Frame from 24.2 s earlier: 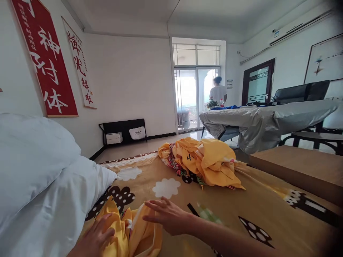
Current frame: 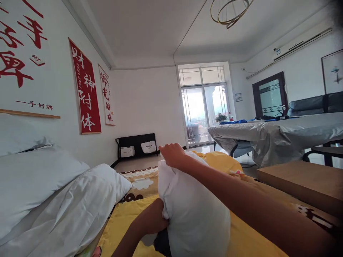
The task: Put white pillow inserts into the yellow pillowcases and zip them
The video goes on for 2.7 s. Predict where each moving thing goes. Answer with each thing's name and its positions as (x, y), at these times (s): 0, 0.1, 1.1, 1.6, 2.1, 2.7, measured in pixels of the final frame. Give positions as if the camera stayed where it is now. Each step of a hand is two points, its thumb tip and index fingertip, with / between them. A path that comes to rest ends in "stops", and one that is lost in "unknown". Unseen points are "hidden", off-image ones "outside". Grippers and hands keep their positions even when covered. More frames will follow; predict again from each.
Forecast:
white pillow insert: (193, 207) (191, 211) (181, 208) (178, 210) (178, 212) (179, 217)
left hand: (163, 222)/(173, 211) (151, 226)/(160, 202) (142, 234)/(136, 218) (138, 217)/(139, 224) (132, 207)/(135, 208) (151, 223)/(144, 208)

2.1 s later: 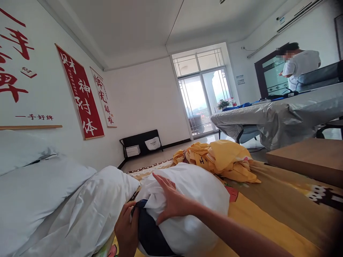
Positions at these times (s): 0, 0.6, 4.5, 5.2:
yellow pillowcase: (238, 221) (238, 221) (142, 212) (146, 206)
white pillow insert: (185, 207) (185, 212) (214, 193) (208, 201)
left hand: (137, 207)/(141, 207) (159, 221)/(151, 206) (168, 229)/(167, 232) (164, 232)/(167, 235)
right hand: (158, 226)/(152, 175) (169, 186)/(165, 188) (167, 218)/(164, 213) (165, 191)/(158, 183)

